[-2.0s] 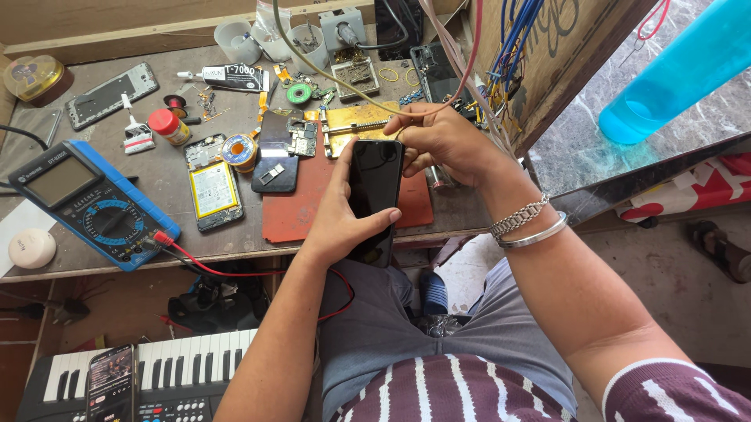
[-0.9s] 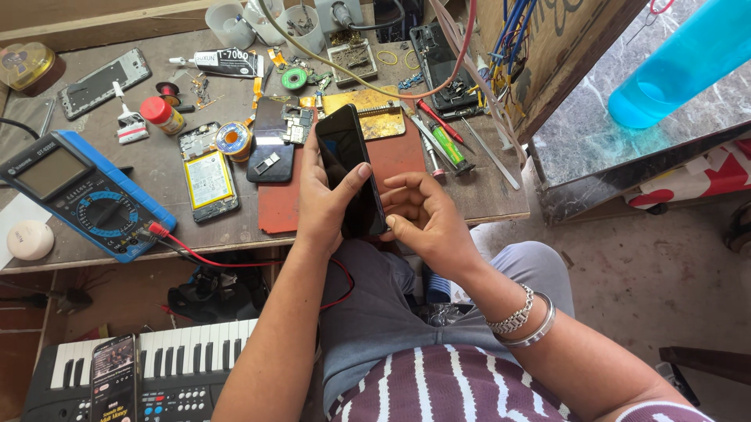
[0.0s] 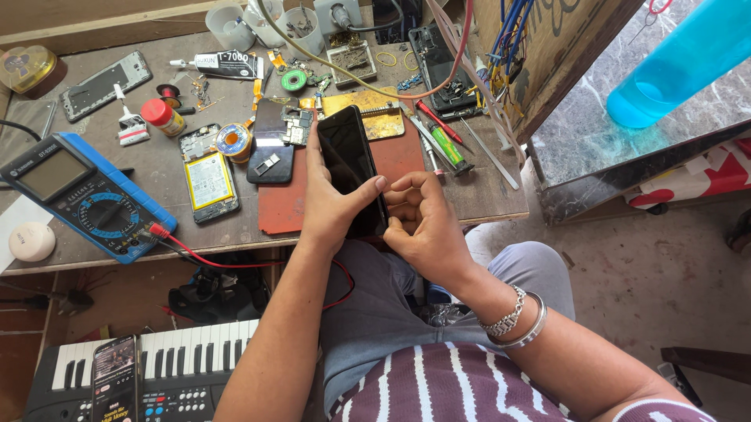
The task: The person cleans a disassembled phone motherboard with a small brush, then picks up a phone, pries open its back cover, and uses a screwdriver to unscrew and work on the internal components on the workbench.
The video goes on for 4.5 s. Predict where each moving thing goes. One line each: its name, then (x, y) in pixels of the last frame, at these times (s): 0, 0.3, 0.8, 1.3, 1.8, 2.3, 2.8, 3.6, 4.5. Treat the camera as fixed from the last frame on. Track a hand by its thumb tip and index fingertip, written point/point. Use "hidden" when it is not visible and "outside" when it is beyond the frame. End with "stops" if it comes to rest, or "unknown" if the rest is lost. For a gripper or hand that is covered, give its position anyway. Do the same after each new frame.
black smartphone with white battery: (351, 170) (351, 170) (340, 164) (321, 165) (316, 169) (317, 171) (319, 170) (315, 176) (317, 178)
dark phone back cover: hidden hidden (370, 172) (357, 169) (365, 165) (383, 160) (408, 192) (571, 220) (575, 123)
left hand: (384, 181)/(318, 118) (383, 182)/(321, 117) (365, 172)/(319, 114) (322, 161)/(337, 119) (291, 149)/(332, 136) (286, 158)/(335, 120) (290, 162)/(332, 121) (291, 169)/(326, 129) (295, 172)/(326, 132)
right hand: (390, 222)/(396, 187) (390, 222)/(396, 186) (386, 217)/(397, 187) (393, 211)/(397, 177) (398, 202)/(394, 167) (419, 195)/(410, 162) (453, 230)/(441, 195) (620, 271)/(608, 233) (607, 148)/(598, 120)

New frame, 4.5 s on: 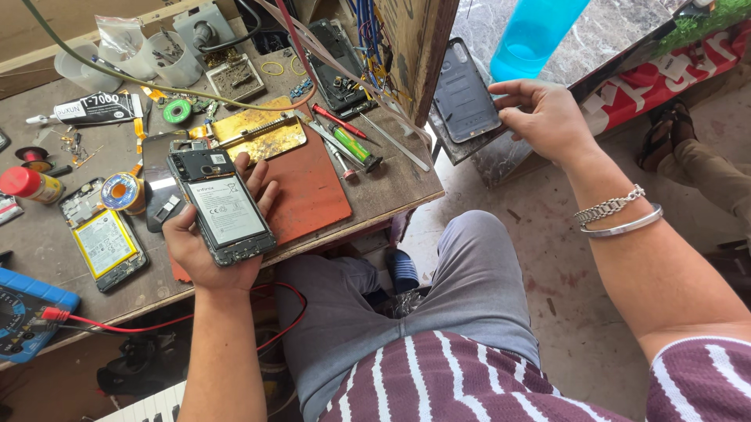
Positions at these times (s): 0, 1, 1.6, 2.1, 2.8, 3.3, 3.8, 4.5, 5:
silver screwdriver with pink cap: (338, 159) (338, 159) (338, 159) (338, 159) (327, 161) (289, 177) (314, 160) (294, 167) (294, 167)
left hand: (191, 206)/(220, 154) (188, 202)/(219, 150) (187, 200)/(221, 146) (193, 207)/(215, 141) (198, 210)/(222, 143) (195, 208)/(212, 146) (173, 196)/(209, 147) unknown
right hand: (497, 109)/(484, 84) (474, 134)/(479, 143) (347, 184)/(345, 172) (346, 177)/(352, 168) (351, 143)/(360, 126) (313, 184)/(300, 143) (332, 167)/(330, 157) (393, 130)/(396, 124) (344, 191)/(345, 178)

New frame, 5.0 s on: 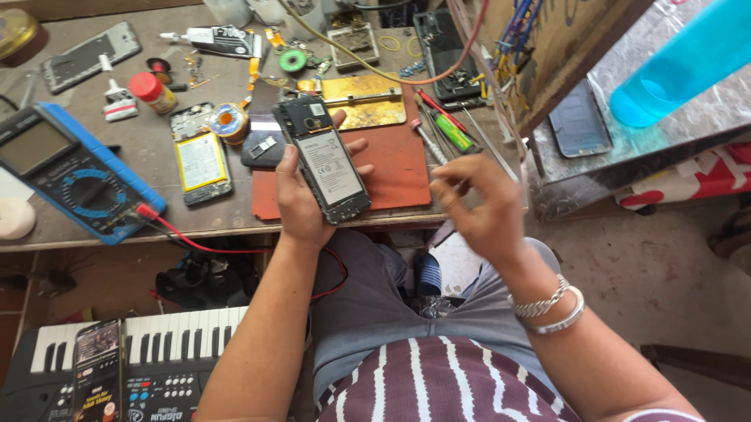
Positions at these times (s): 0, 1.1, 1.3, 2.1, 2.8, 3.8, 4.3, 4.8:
black smartphone with white battery: (324, 159) (314, 160) (312, 161) (312, 159) (346, 171) (350, 173) (351, 179) (354, 181)
small fingerprint sensor: (310, 123) (293, 127) (292, 127) (296, 126) (341, 133) (348, 139) (349, 145) (354, 146)
left hand: (288, 143)/(323, 107) (277, 149)/(311, 107) (275, 149)/(307, 107) (275, 150)/(312, 108) (312, 156)/(354, 136) (318, 157)/(356, 145) (320, 157)/(357, 140) (324, 156)/(362, 139)
right hand: (435, 183)/(440, 171) (363, 242)/(372, 213) (333, 253)/(356, 173) (340, 253)/(343, 193) (380, 174)/(379, 149) (372, 175)/(377, 140) (361, 157)/(364, 143) (364, 156)/(370, 147)

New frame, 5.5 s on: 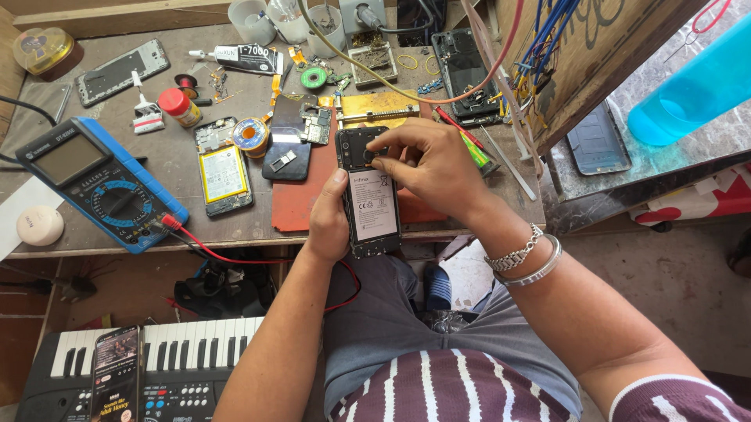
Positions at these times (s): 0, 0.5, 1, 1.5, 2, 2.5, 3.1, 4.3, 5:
black smartphone with white battery: (370, 192) (371, 193) (369, 192) (364, 194) (363, 194) (359, 175) (367, 182) (373, 193) (375, 191)
small fingerprint sensor: (370, 156) (372, 158) (426, 185) (603, 169) (601, 156) stops
left hand: (340, 165)/(373, 153) (344, 165)/(376, 155) (339, 168)/(381, 152) (337, 169)/(381, 153) (334, 170)/(378, 151) (333, 172)/(341, 127) (359, 219)/(330, 149) (344, 219)/(318, 178) (347, 220)/(326, 189)
right hand: (378, 165)/(374, 146) (381, 168)/(378, 155) (434, 195)/(441, 186) (607, 174)/(611, 166) (620, 161)/(623, 151) (541, 214)/(539, 210) (453, 224)/(452, 214) (421, 214)/(425, 207) (448, 183)/(449, 180)

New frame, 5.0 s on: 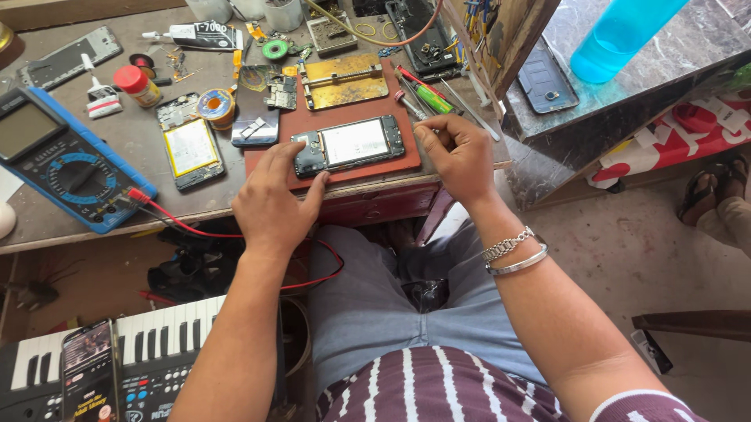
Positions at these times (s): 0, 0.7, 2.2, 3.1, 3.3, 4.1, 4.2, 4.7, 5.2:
silver screwdriver with pink cap: (417, 115) (413, 108) (417, 118) (420, 120) (426, 115) (441, 106) (440, 105) (356, 102) (347, 107)
left hand: (324, 175)/(300, 144) (307, 172)/(295, 149) (308, 173)/(298, 151) (309, 175)/(299, 152) (310, 171)/(300, 147) (315, 169)/(287, 134) (316, 166)/(293, 137) (319, 163)/(307, 157) (315, 164)/(307, 164)
right hand: (417, 126)/(418, 125) (421, 138)/(413, 119) (426, 131)/(421, 107) (433, 130)/(428, 114) (439, 126)/(433, 111) (453, 114)/(449, 96) (454, 115)/(450, 96) (360, 123)/(379, 54) (351, 123)/(352, 71)

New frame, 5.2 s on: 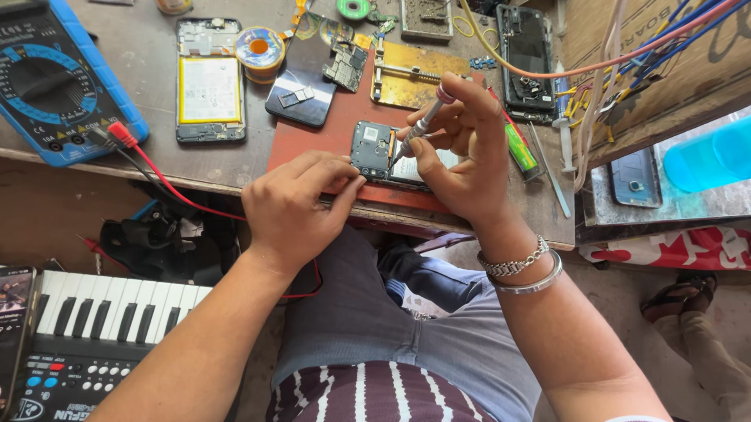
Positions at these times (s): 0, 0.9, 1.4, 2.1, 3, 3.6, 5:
silver screwdriver with pink cap: (421, 125) (404, 138) (410, 138) (415, 136) (411, 137) (414, 132) (414, 117)
right hand: (416, 144)/(450, 88) (394, 160)/(413, 106) (391, 154)/(427, 105) (397, 150)/(434, 102) (405, 155)/(435, 103) (403, 147)/(441, 89) (407, 132)/(436, 84)

